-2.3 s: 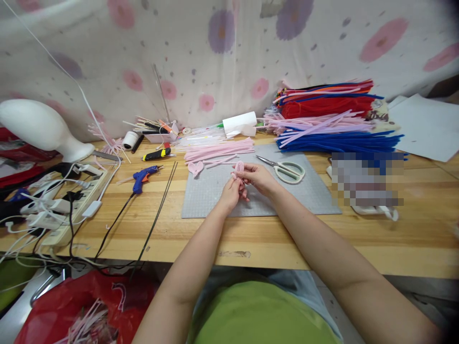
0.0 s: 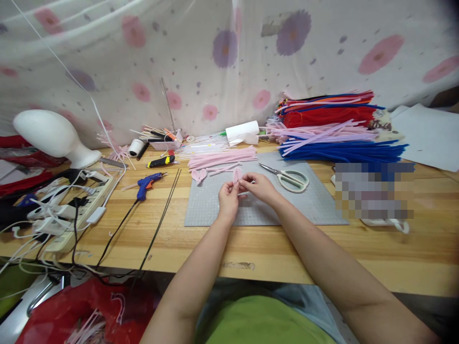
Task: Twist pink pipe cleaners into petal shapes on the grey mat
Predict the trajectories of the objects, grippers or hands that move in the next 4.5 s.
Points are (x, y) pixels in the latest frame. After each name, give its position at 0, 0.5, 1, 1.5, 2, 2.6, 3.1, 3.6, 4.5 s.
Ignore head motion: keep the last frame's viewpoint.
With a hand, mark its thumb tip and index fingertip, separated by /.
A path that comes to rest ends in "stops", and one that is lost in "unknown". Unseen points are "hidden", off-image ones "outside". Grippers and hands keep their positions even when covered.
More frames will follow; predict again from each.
pink pipe cleaner petal: (237, 176) (238, 176) (238, 178) (246, 181) (244, 181) (239, 176) (238, 176) (235, 175) (239, 178)
left hand: (240, 181)/(238, 183) (243, 183)/(239, 185) (243, 183)/(239, 186) (248, 187)/(245, 189) (246, 185)/(243, 188) (245, 184)/(245, 183) (244, 182)/(242, 183) (241, 182)/(236, 182) (245, 184)/(242, 185)
right hand: (239, 182)/(242, 186) (241, 182)/(243, 186) (242, 179)/(241, 184) (245, 176)/(249, 169) (243, 176)/(245, 172) (243, 181)/(242, 185) stops

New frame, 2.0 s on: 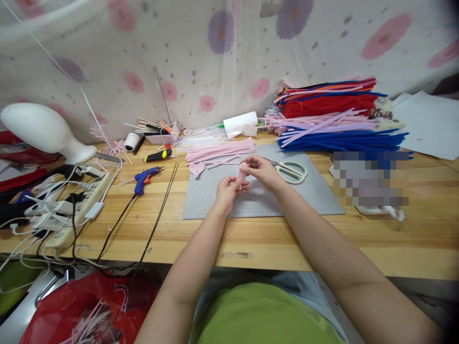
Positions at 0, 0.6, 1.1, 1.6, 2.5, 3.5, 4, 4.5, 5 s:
pink pipe cleaner petal: (242, 173) (237, 168) (235, 168) (233, 168) (237, 170) (236, 170) (236, 170) (232, 169) (232, 169)
left hand: (244, 178)/(241, 180) (243, 176)/(243, 176) (242, 175)/(240, 175) (239, 175)/(234, 175) (243, 176)/(239, 178) (241, 178)/(240, 177) (241, 179)/(241, 176) (239, 177)/(235, 174) (237, 176)/(232, 177)
right hand: (241, 168)/(243, 165) (241, 173)/(240, 178) (240, 178)/(240, 178) (240, 177)/(239, 180) stops

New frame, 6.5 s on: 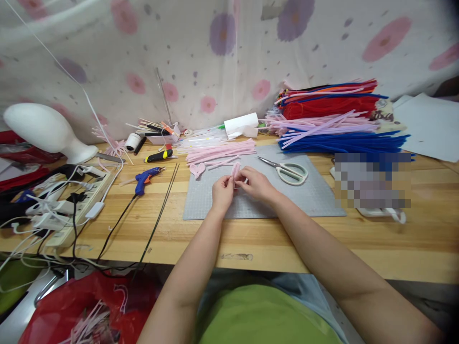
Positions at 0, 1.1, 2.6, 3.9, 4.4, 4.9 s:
right hand: (237, 181)/(237, 182) (237, 181)/(237, 182) (242, 174)/(243, 174) (239, 177)/(240, 173) stops

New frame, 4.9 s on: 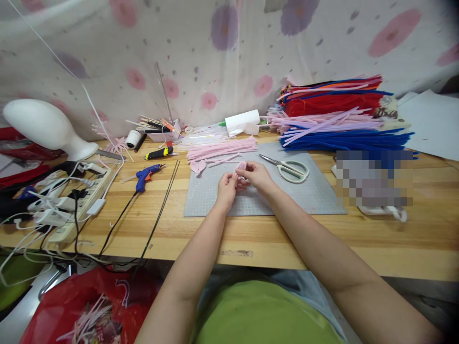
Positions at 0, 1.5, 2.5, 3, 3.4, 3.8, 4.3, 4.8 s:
pink pipe cleaner petal: (240, 169) (240, 178) (242, 167) (245, 168) (237, 166) stops
left hand: (238, 172)/(237, 177) (240, 179)/(241, 180) (239, 174)/(238, 177) (243, 178)/(247, 178) (240, 175)/(240, 173) stops
right hand: (235, 171)/(239, 172) (239, 176)/(238, 177) (246, 164)/(244, 162) (243, 172)/(243, 176) (240, 171)/(244, 171) (240, 174)/(239, 175) (242, 175)/(242, 176) (243, 176)/(243, 176)

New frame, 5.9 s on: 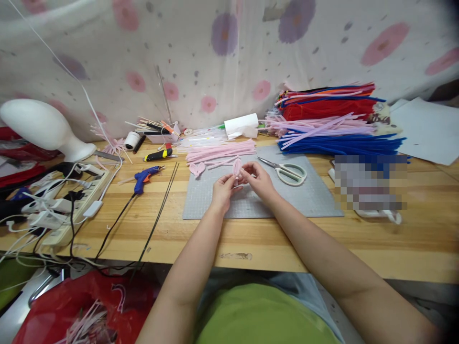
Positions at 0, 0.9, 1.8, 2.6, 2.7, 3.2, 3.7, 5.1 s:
pink pipe cleaner petal: (237, 168) (238, 170) (240, 171) (244, 171) (239, 172) (240, 178) (239, 181) (236, 166)
left hand: (239, 176)/(237, 176) (241, 178)/(239, 178) (242, 178)/(241, 178) (244, 178)/(243, 181) (241, 177)/(240, 180) (242, 180)/(241, 180) (240, 185)/(243, 184) (232, 176)/(234, 175)
right hand: (241, 172)/(241, 170) (239, 177)/(240, 173) (239, 173)/(241, 175) (242, 174)/(243, 162) (241, 176)/(240, 169) (241, 180)/(238, 180) (240, 181)/(239, 183) (235, 174)/(231, 171)

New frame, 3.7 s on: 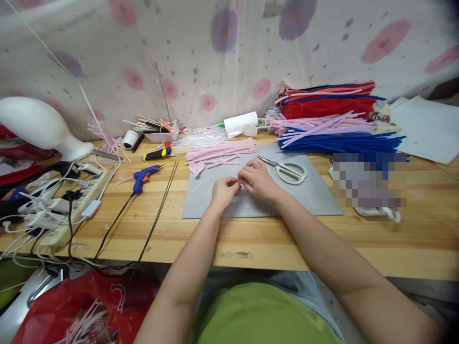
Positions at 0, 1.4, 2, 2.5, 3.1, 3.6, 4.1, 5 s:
pink pipe cleaner petal: (239, 181) (236, 165) (239, 167) (238, 166) (244, 167) (244, 166) (242, 169) (238, 170)
left hand: (240, 184)/(243, 183) (231, 175)/(233, 174) (236, 172)/(234, 177) (233, 174)/(235, 173) (233, 174)/(235, 175) (237, 174)/(237, 174) (239, 178)/(239, 178) (242, 178)/(244, 184)
right hand: (240, 180)/(239, 182) (235, 173)/(231, 170) (235, 175)/(233, 174) (233, 172)/(236, 177) (240, 166)/(243, 173) (239, 168)/(239, 171) (237, 172)/(240, 176) (239, 170)/(242, 177)

